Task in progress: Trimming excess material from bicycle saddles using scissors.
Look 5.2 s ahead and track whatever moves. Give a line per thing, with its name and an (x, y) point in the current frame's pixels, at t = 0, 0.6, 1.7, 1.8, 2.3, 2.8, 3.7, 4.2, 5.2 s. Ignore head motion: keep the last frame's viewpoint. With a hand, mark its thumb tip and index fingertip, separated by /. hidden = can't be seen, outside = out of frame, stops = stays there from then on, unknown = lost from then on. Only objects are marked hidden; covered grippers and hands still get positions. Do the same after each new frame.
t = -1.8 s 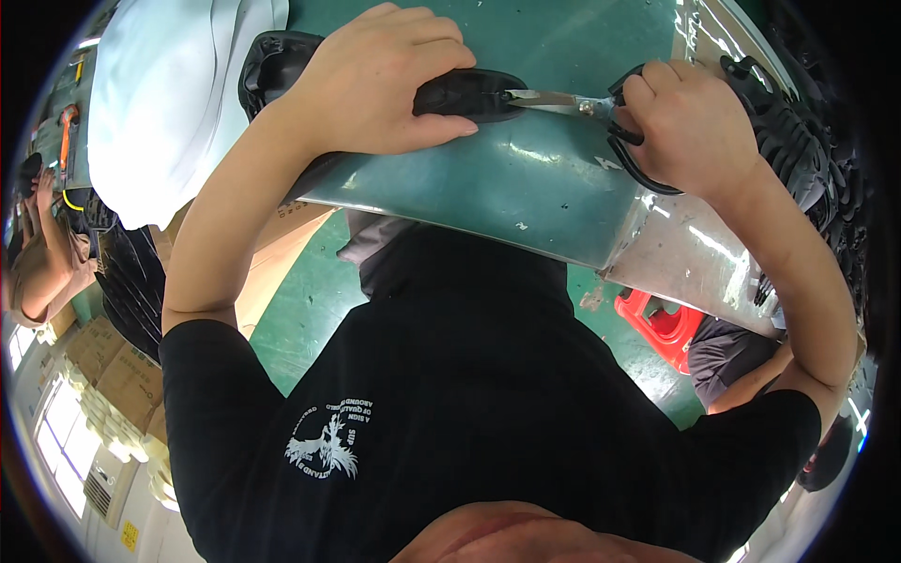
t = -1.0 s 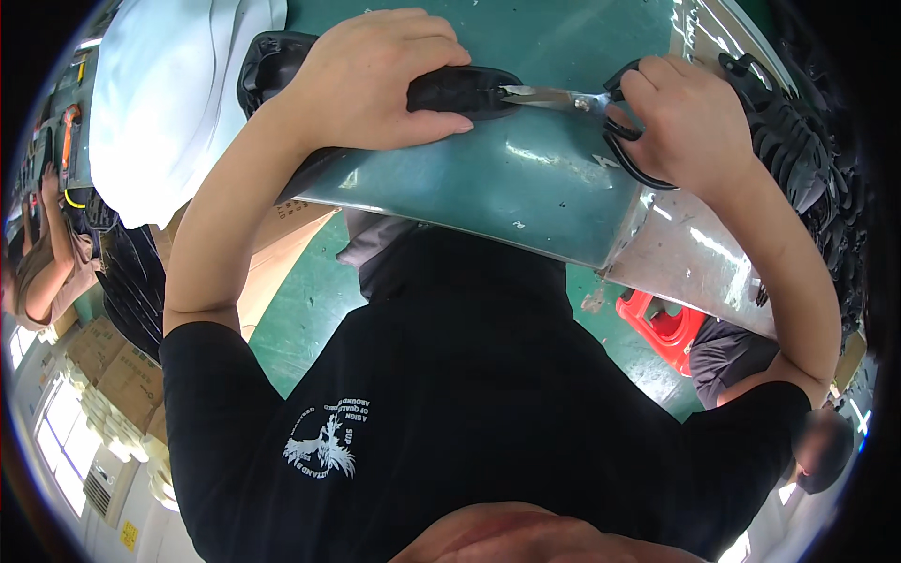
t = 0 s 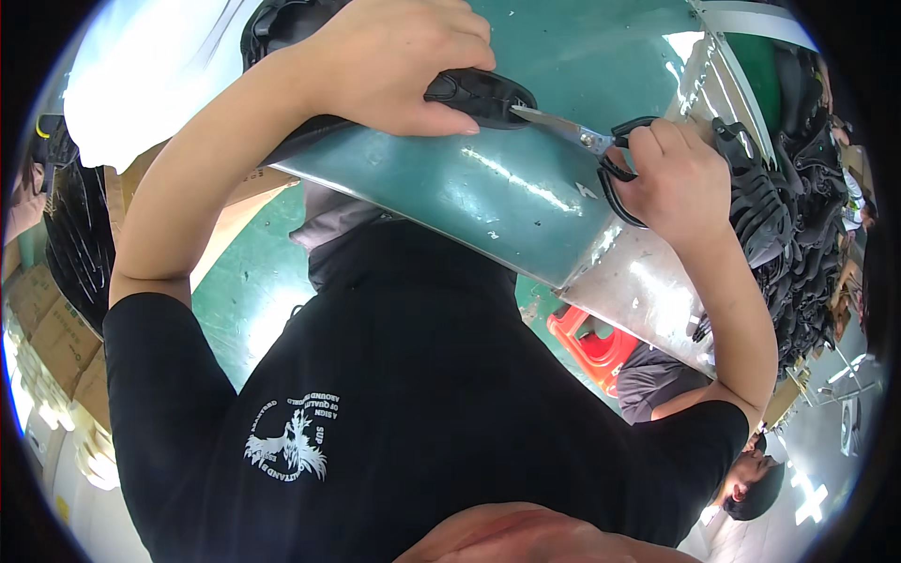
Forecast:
black-handled scissors: (590, 139) (595, 143) (592, 148) (591, 147) (582, 151) (588, 154) (588, 153) (600, 153) (557, 115)
black bicycle saddle: (387, 77) (398, 71) (387, 78) (386, 78) (400, 73) (457, 70) (398, 71) (382, 74) (385, 72)
left hand: (463, 125)/(474, 70) (464, 125)/(476, 71) (466, 124)/(473, 72) (466, 124)/(472, 73) (464, 125)/(476, 69) (454, 119)/(493, 96) stops
right hand: (618, 157)/(642, 153) (619, 159)/(645, 154) (616, 174)/(636, 161) (614, 176)/(638, 164) (589, 177)/(630, 180) (610, 189)/(639, 177) (645, 182)/(651, 179) (663, 180)/(669, 180) (642, 139)/(650, 135)

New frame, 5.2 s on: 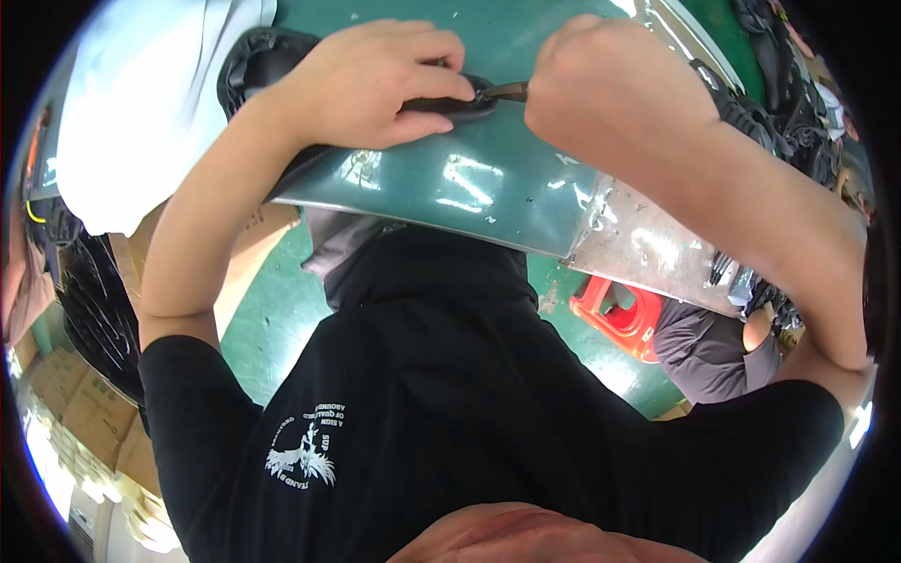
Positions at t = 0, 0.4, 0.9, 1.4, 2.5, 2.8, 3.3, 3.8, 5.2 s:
black-handled scissors: (518, 91) (590, 70) (624, 48) (644, 44) (612, 23) (567, 1) (567, 1) stops
black bicycle saddle: (355, 87) (377, 68) (452, 52) hidden hidden hidden hidden hidden hidden
left hand: (432, 123)/(456, 93) (422, 112)/(454, 82) (437, 139)/(483, 99) unknown
right hand: (601, 93)/(607, 87) (629, 99)/(648, 97) (598, 47)/(597, 75) (622, 32)/(604, 54) (589, 10)/(582, 36) (538, 0)/(550, 30) (540, 4)/(548, 29) (541, 3)/(551, 30) (541, 7)/(552, 36)

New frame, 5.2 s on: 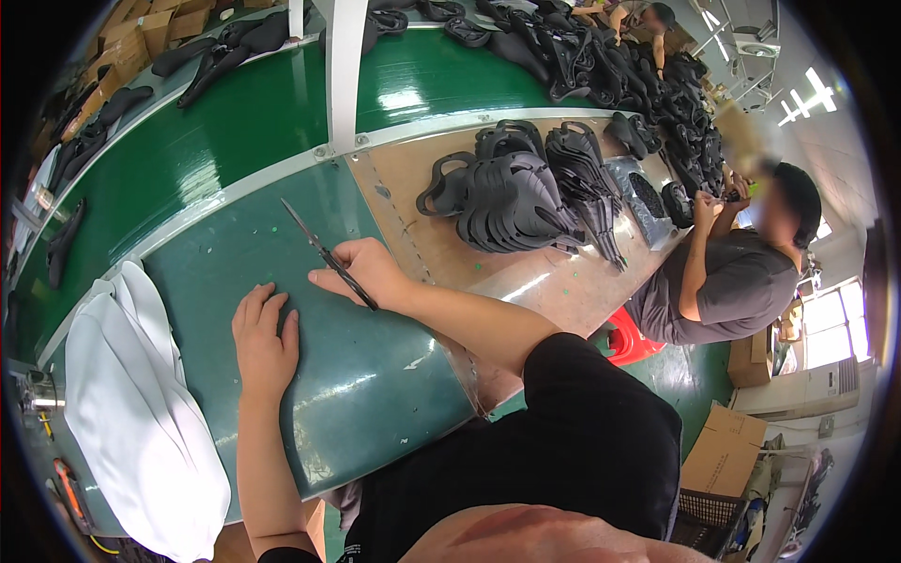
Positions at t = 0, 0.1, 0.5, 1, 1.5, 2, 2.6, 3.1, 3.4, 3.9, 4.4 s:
black-handled scissors: (327, 255) (327, 255) (329, 255) (335, 252) (347, 239) (342, 242) (342, 245) (341, 241) stops
right hand: (312, 279)/(338, 285) (312, 278)/(338, 285) (313, 279)/(338, 285) (316, 278)/(342, 285) (330, 265)/(349, 270) (324, 266)/(342, 273) (323, 266)/(343, 276) (324, 263)/(344, 273) (328, 262)/(346, 271) stops

